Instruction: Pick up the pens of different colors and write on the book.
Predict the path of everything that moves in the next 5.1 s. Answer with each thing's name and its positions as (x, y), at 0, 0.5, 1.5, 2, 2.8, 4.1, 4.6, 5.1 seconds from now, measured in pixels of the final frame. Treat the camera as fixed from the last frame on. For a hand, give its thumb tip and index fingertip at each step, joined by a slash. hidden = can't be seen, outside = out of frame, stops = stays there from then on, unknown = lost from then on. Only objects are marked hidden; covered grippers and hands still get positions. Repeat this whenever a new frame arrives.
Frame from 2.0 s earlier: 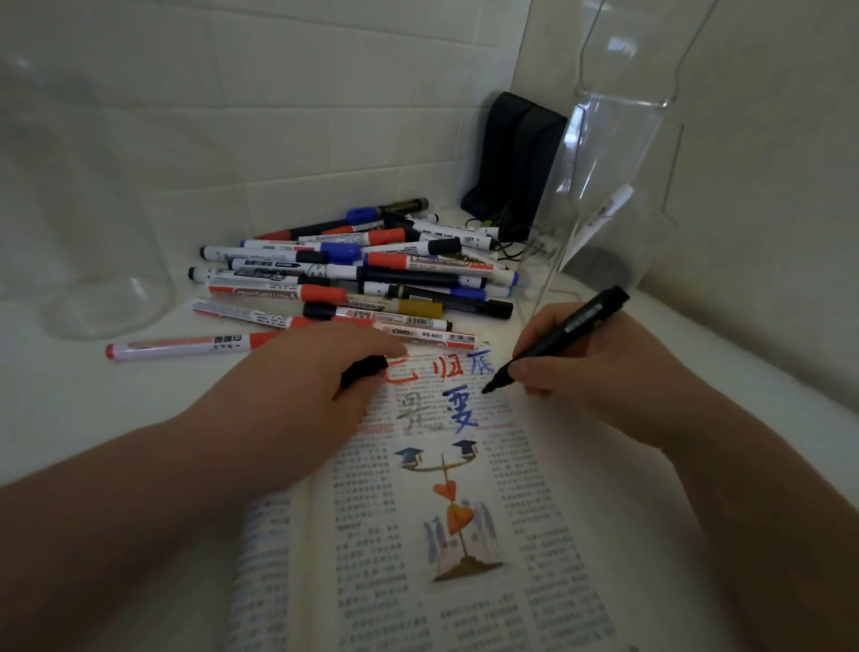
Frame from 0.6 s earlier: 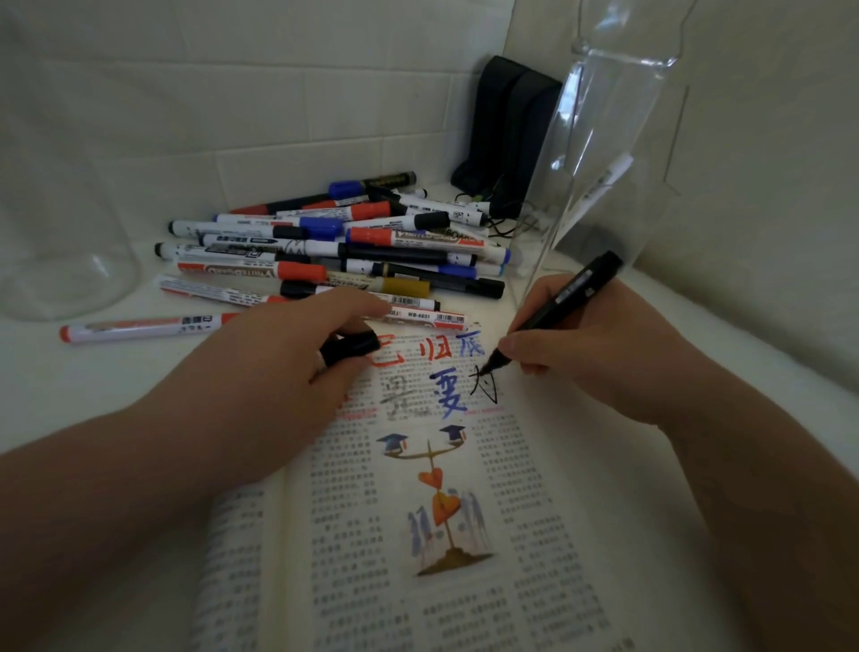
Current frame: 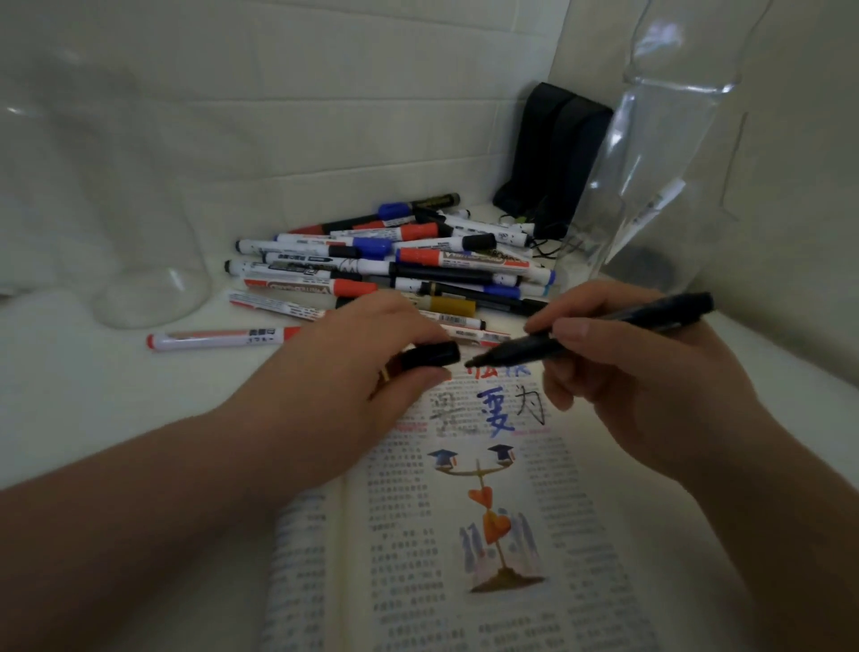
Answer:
black marker: (593, 329) (583, 335) (492, 348) (619, 214) (613, 254) stops
thick red whiteboard marker: (476, 337) (476, 337) (476, 337) (476, 337) (476, 337) (546, 315) (508, 403) (510, 396)
left hand: (451, 371)/(461, 342) (459, 370)/(477, 340) (426, 282)/(411, 352) (489, 357)/(489, 312) (322, 325)/(310, 322) (447, 319)/(480, 289) (381, 288)/(427, 311) (401, 293)/(429, 322)
right hand: (562, 346)/(537, 333) (561, 335)/(544, 334) (498, 353)/(522, 354) (632, 211)/(639, 180) (515, 319)/(516, 296) (501, 302)/(479, 310) (428, 442)/(429, 425) (415, 418)/(429, 423)

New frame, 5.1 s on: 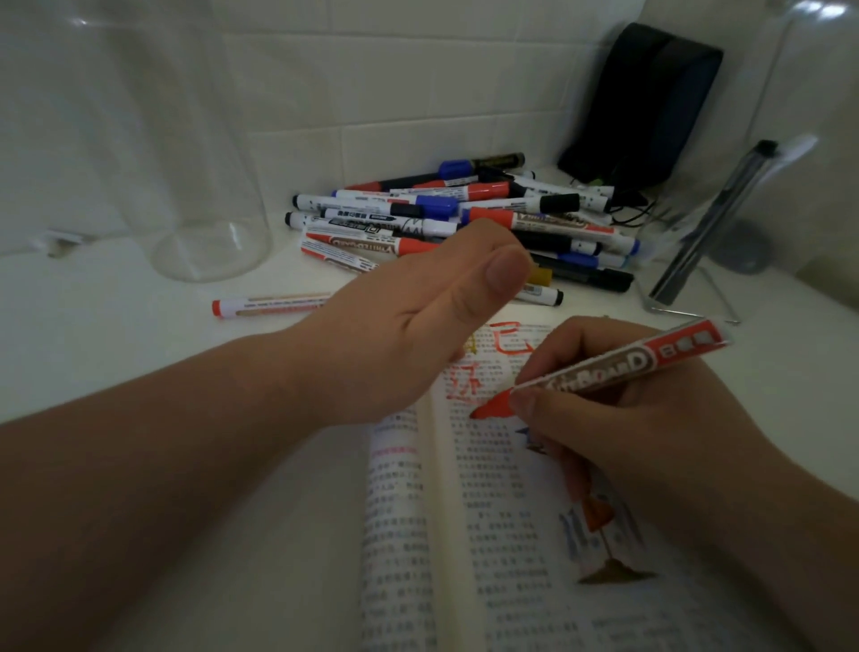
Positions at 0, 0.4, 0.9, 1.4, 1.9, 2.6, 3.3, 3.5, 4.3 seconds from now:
thick red whiteboard marker: (601, 371) (592, 379) (599, 363) (597, 369) (640, 352) (632, 347) (621, 377) (636, 367) (745, 304)
left hand: (516, 241)/(520, 282) (516, 242)/(516, 285) (524, 251)/(517, 295) (527, 250)/(517, 292) (530, 253)/(521, 296) (518, 265)/(520, 288) (531, 258)/(527, 309) (535, 259)/(531, 298) (545, 347)/(601, 256)
right hand: (506, 388)/(523, 394) (501, 410)/(512, 415) (511, 392)/(521, 400) (511, 403)/(524, 411) (542, 397)/(577, 409) (556, 380)/(575, 390) (537, 415)/(557, 421) (558, 414)/(589, 426) (682, 314)/(659, 314)

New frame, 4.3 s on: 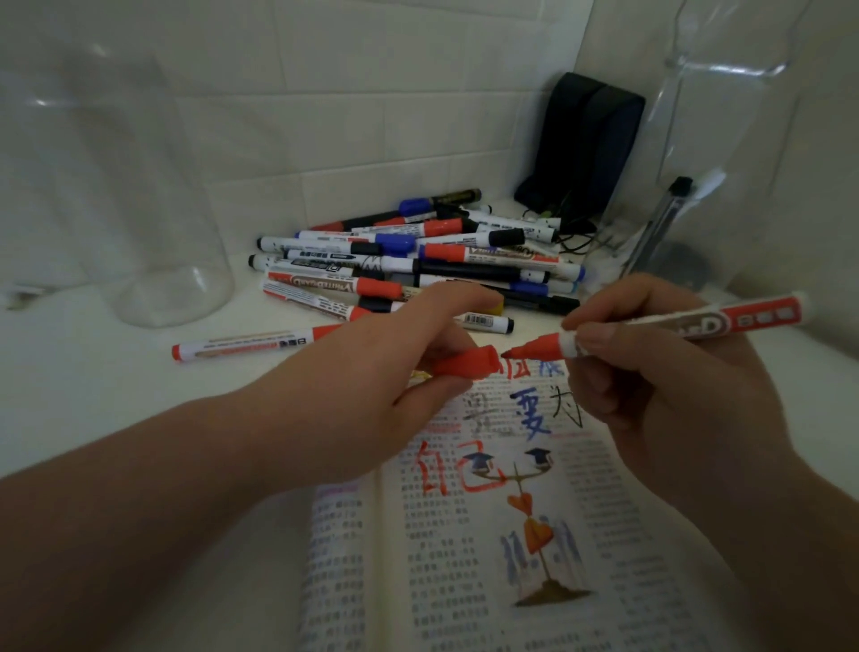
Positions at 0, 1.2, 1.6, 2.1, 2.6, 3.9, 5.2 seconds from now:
thick red whiteboard marker: (658, 329) (572, 264) outside (801, 120) hidden (666, 266) (666, 266)
slim white marker with red cap and end: (258, 343) (258, 343) (258, 343) (258, 343) (258, 343) (552, 260) (662, 298)
left hand: (483, 378)/(522, 294) (539, 349)/(521, 335) (554, 383)/(543, 349) (369, 283)/(398, 281) (390, 294)/(406, 280) (469, 228)/(493, 194) (541, 308)/(476, 394)
right hand: (591, 345)/(577, 344) (536, 296)/(553, 292) (801, 128)/(807, 114) (750, 154)/(796, 111) (630, 249)/(665, 154) (588, 288)/(570, 268) (578, 294)/(592, 322)

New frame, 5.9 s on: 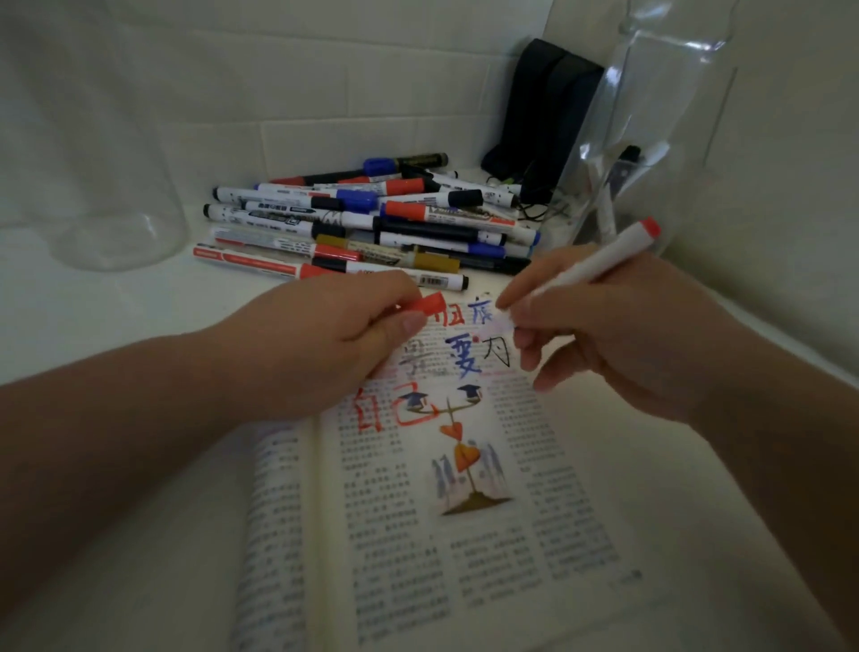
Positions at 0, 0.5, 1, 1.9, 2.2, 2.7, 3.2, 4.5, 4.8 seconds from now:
slim white marker with red cap and end: (574, 278) (557, 322) (554, 339) (560, 328) (570, 318) (571, 326) (588, 300) (541, 304) (590, 221)
left hand: (434, 311)/(422, 343) (441, 327)/(428, 335) (439, 341)/(414, 346) (438, 343)/(419, 349) (443, 347)/(430, 344) (443, 345)/(439, 339) (451, 340)/(461, 321) (474, 322)/(450, 334) (460, 324)/(458, 275)
right hand: (511, 313)/(505, 317) (494, 346)/(498, 353) (490, 375)/(497, 384) (488, 366)/(509, 374) (498, 351)/(521, 360) (516, 365)/(533, 369) (515, 309)/(529, 310) (503, 289)/(507, 311) (552, 221)/(553, 216)

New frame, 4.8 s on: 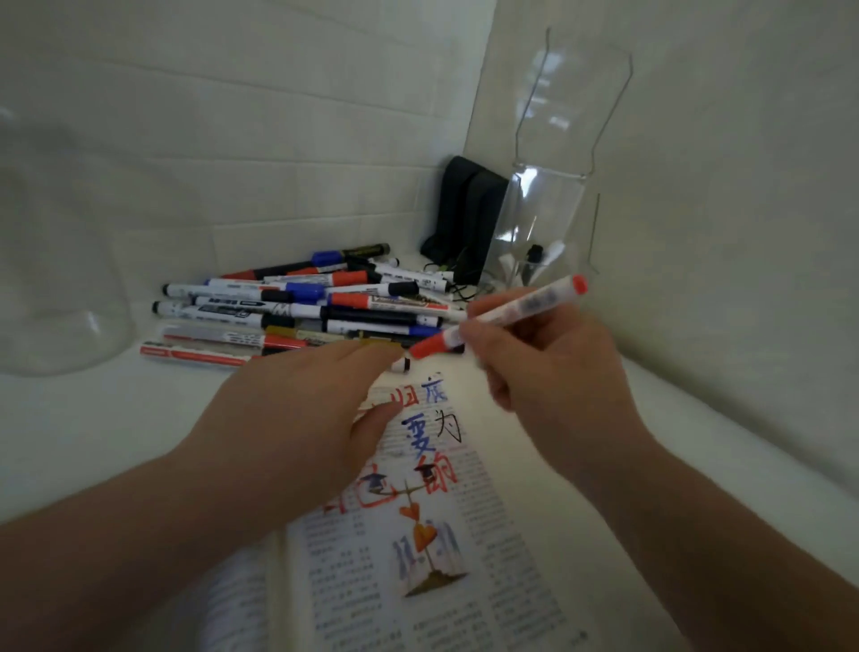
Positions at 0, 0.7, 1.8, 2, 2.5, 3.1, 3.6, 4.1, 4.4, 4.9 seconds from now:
slim white marker with red cap and end: (499, 316) (496, 273) stops
red-striped white marker: (201, 355) (201, 355) (443, 335) (422, 347) (443, 323) (538, 391) (528, 387) (533, 395) (539, 354) (477, 317)
left hand: (398, 409)/(395, 364) (274, 361)/(306, 342) (377, 374)/(383, 353) (395, 383)/(405, 372) (396, 363)/(419, 350) (373, 403)/(406, 381) (387, 413)/(415, 382) (389, 440)/(392, 359) (390, 433)/(376, 360) (388, 408)/(371, 391)
right hand: (465, 322)/(465, 318) (543, 224)/(556, 207) (406, 334)/(399, 333) (379, 355)/(383, 354) (392, 322)/(406, 344) (477, 435)/(487, 426) (464, 421)/(484, 423) (487, 444)/(497, 434) (476, 372)/(481, 369) (431, 340)/(421, 343)

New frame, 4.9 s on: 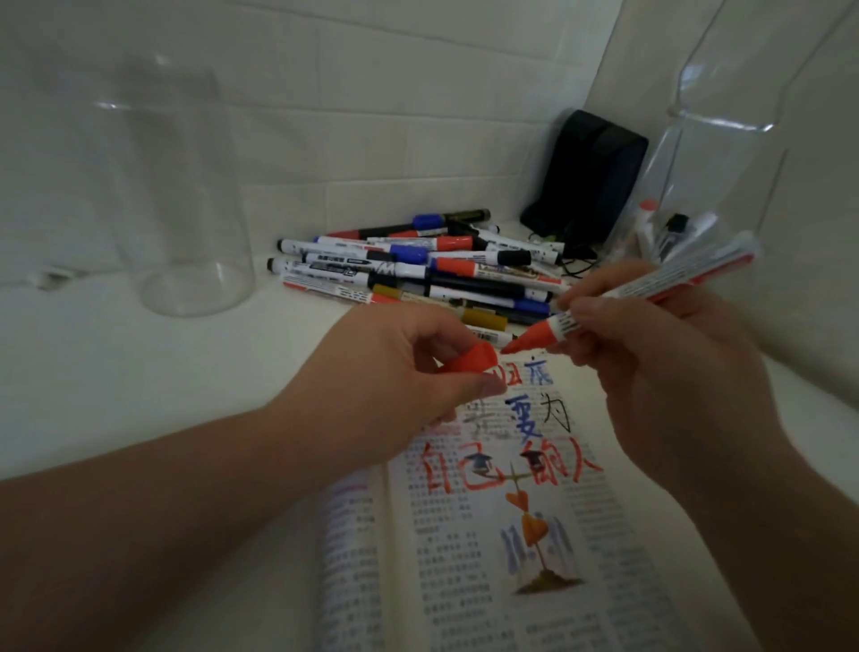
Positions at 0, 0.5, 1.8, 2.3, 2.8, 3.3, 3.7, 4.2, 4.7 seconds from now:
red-striped white marker: (634, 292) (562, 353) (605, 291) (753, 198) (666, 282) stops
white marker with black cap: (483, 336) (483, 336) (483, 336) (483, 336) (450, 328) (453, 341) (503, 309) (581, 333) (505, 460)
left hand: (511, 385)/(494, 365) (507, 360)/(514, 350) (535, 345)/(534, 283) (536, 374)/(511, 381) (408, 309)/(410, 304) (394, 320)/(433, 298) (455, 309)/(464, 313) (527, 356)/(543, 352) (476, 302)/(481, 368)
right hand: (575, 314)/(569, 317) (550, 362)/(523, 332) (594, 280)/(595, 277) (742, 202)/(793, 159) (500, 356)/(495, 314) (489, 348)/(481, 332) (550, 300)/(549, 296) (544, 324)/(524, 332) (457, 502)/(444, 472)

